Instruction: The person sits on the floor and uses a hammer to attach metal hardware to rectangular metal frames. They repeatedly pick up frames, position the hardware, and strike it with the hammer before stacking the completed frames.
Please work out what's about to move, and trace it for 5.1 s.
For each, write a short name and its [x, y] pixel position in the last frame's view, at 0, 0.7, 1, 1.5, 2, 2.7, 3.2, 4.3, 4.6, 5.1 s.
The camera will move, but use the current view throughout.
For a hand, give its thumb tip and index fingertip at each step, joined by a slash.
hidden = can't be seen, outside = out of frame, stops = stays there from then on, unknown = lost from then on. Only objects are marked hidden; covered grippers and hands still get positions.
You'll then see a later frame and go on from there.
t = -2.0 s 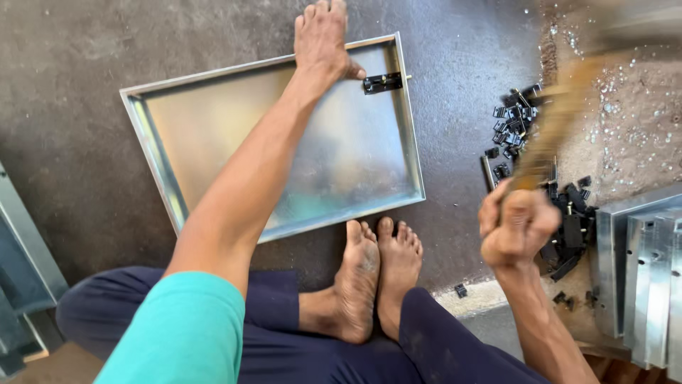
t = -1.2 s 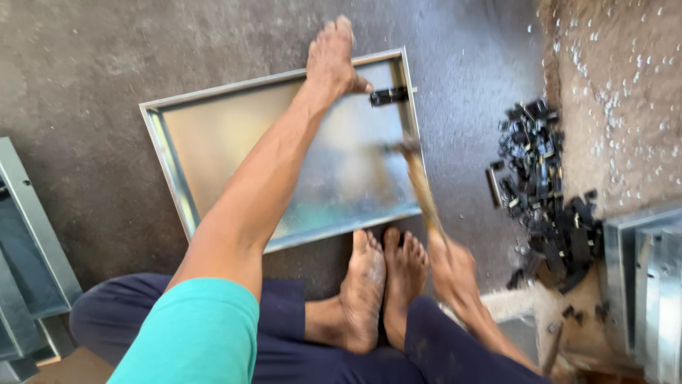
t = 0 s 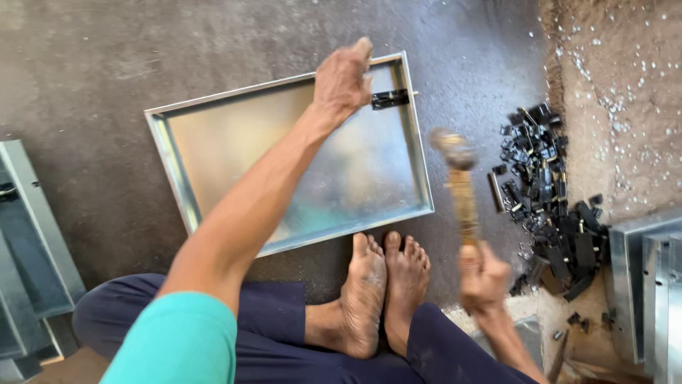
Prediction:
wooden-handled hammer: [462, 197] [440, 79] [455, 118] [469, 179] stops
rectangular sheet metal frame: [295, 158] [295, 158] [295, 158] [285, 162] [249, 225] [273, 142] [258, 146] stops
black hinge with brass pin: hidden hidden hidden hidden hidden hidden [428, 212] [338, 165] [350, 155] [356, 153]
left hand: [373, 79]/[362, 59] [347, 111]/[338, 100] [372, 99]/[348, 80] [351, 239]/[337, 222] [145, 247]/[132, 202] [347, 205]/[339, 196] [388, 221]/[394, 205] [319, 171]/[321, 150] [329, 158]/[331, 152] [333, 159]/[338, 154]
right hand: [470, 249]/[466, 250] [459, 138]/[449, 165] [480, 172]/[470, 200] [500, 212]/[512, 201] [389, 224]/[409, 208] [530, 260]/[549, 245] [471, 232]/[473, 223] [385, 189]/[385, 178] [385, 167]/[387, 159] [373, 142]/[375, 121]

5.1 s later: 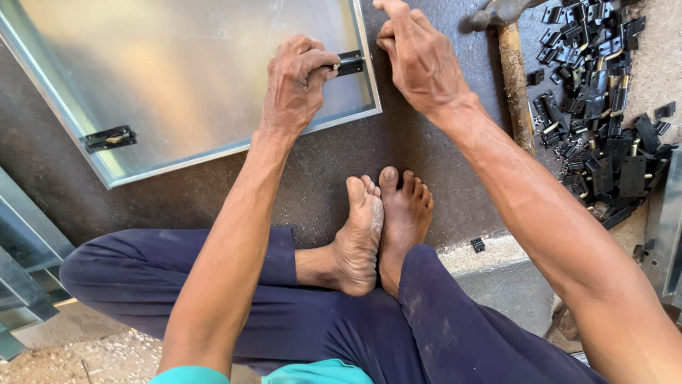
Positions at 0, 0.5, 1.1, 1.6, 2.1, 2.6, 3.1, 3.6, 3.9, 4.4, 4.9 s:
wooden-handled hammer: [514, 81] [514, 81] [514, 81] [526, 67] [429, 77] [459, 90] [482, 202] [486, 188] [495, 193] [470, 176] [488, 157]
black hinge with brass pin: [345, 64] [347, 56] [370, 39] [370, 47] [373, 40] [375, 43] [385, 53] stops
thin silver steel punch: hidden hidden hidden [524, 112] [524, 112] [524, 112] [474, 75] [413, 29] outside [338, 38] [388, 32]
left hand: [330, 69]/[335, 60] [343, 68]/[340, 49] [363, 54]/[356, 39] [367, 54]/[357, 43] [367, 47]/[355, 53] [367, 50]/[359, 42] [511, 95]/[522, 93] [462, 106]/[475, 98] outside [341, 50]/[348, 21] [386, 27]/[393, 16]
right hand: [382, 38]/[381, 4] [376, 65]/[386, 68] [388, 52]/[404, 48] [535, 110]/[556, 110] [436, 126]/[451, 138] [456, 153]/[459, 152] [478, 243]/[484, 263] [480, 234]/[488, 241] [486, 236]/[494, 258] [467, 220]/[480, 229] [482, 205]/[479, 224]

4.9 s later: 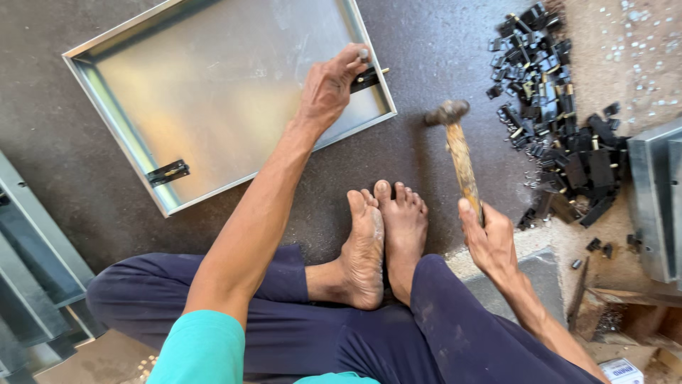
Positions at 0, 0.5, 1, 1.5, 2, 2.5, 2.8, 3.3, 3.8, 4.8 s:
wooden-handled hammer: [460, 160] [425, 97] [460, 169] [462, 178] [461, 178] [619, 128] [467, 66] [465, 142] [480, 157] [480, 157]
thin silver steel punch: [362, 58] [383, 67] [406, 78] [426, 119] stops
short thick dark steel punch: hidden hidden hidden [495, 180] [351, 53] [365, 58] [361, 39] [372, 73] [470, 199] hidden
left hand: [361, 64]/[365, 54] [363, 70]/[370, 57] [395, 90]/[390, 84] [485, 187]/[489, 162] [355, 59]/[355, 37] [357, 61]/[361, 44] [356, 61]/[356, 41] [365, 79]/[366, 57] [350, 92]/[346, 82] unknown
right hand: [463, 204]/[464, 225] [443, 143]/[458, 168] [466, 205]/[477, 215] [501, 185]/[510, 171] [485, 222]/[496, 211] [544, 147]/[516, 167] [468, 147]/[464, 169] [471, 182]/[484, 199] [503, 144]/[507, 138] [354, 77]/[354, 49]

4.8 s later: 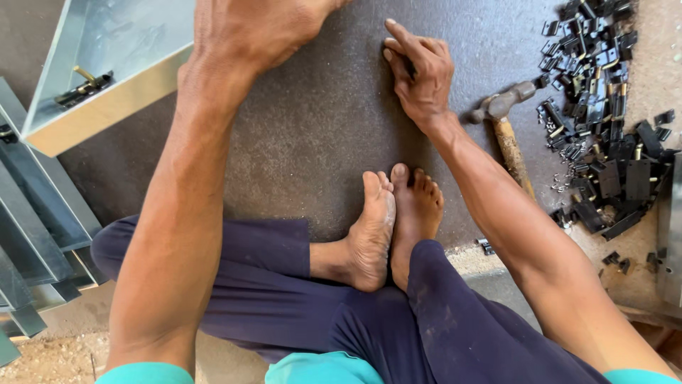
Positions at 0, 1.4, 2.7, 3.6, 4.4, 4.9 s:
wooden-handled hammer: [510, 149] [436, 107] [431, 114] [461, 61] [494, 62] [465, 90]
rectangular sheet metal frame: hidden [210, 48] [210, 48] [210, 48] [210, 48] [247, 99]
black hinge with brass pin: [394, 42] [394, 42] [394, 42] [394, 42] [394, 42] [414, 117]
right hand: [389, 50]/[393, 18] [450, 165]/[450, 176] [455, 163]/[457, 184] [473, 149]/[471, 161] [505, 114]/[522, 112] [402, 154]/[400, 141]

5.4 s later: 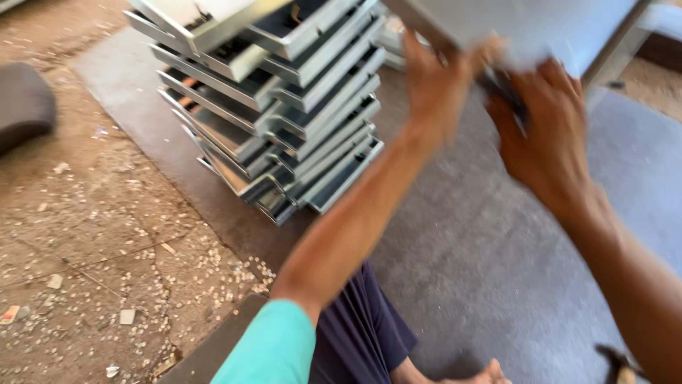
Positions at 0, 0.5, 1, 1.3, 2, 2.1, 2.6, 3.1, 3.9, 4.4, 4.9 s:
rectangular sheet metal frame: hidden hidden outside outside outside [600, 356] [513, 264] [547, 268] [547, 268] [516, 258] [514, 258]
black hinge with brass pin: hidden hidden hidden hidden hidden hidden hidden [513, 364] [536, 321] [479, 292] [528, 281]
left hand: [454, 129]/[410, 95] [404, 65]/[377, 35] outside outside [533, 358]/[550, 315] [448, 275]/[453, 245] [473, 339]/[471, 317] [525, 355]/[519, 355] [545, 333]/[544, 321] [462, 301]/[479, 276] [518, 277]/[537, 269]
right hand: [491, 118]/[504, 90] [471, 179]/[472, 172] outside outside outside outside outside outside outside [540, 354]/[539, 347] [540, 357]/[540, 349]

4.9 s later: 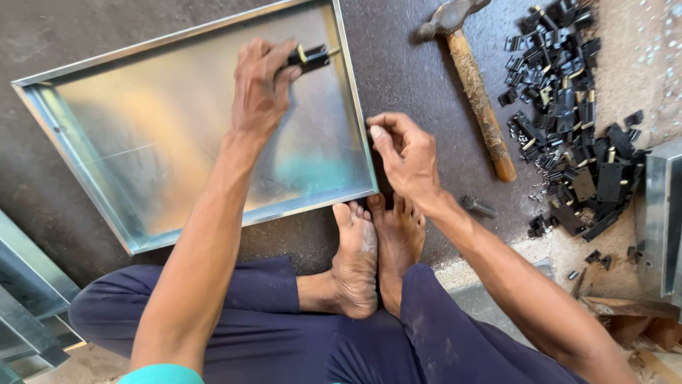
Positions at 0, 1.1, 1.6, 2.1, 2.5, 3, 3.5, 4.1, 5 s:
wooden-handled hammer: [475, 96] [475, 96] [475, 96] [480, 67] [426, 83] [430, 54] [557, 86] [484, 79] [544, 45]
rectangular sheet metal frame: [202, 126] [227, 108] stops
black hinge with brass pin: [310, 59] [335, 45] [350, 28] [349, 38] [351, 40] [355, 34] [355, 28] stops
thin silver steel punch: [541, 263] [541, 263] [541, 263] [541, 263] [541, 263] [541, 263] [494, 175] outside [360, 3]
left hand: [294, 72]/[293, 45] [327, 68]/[319, 42] [339, 49]/[331, 31] [340, 52]/[333, 38] [344, 56]/[337, 43] [347, 52]/[345, 39] [492, 246]/[487, 247] [403, 10]/outside [363, 15]/outside
right hand: [375, 130]/[373, 120] [351, 68]/[367, 63] [374, 61]/[390, 45] [493, 135]/[498, 136] [434, 139]/[437, 153] [449, 122]/[454, 145] [552, 143]/[537, 171] [499, 148]/[491, 176] [495, 130]/[491, 149]

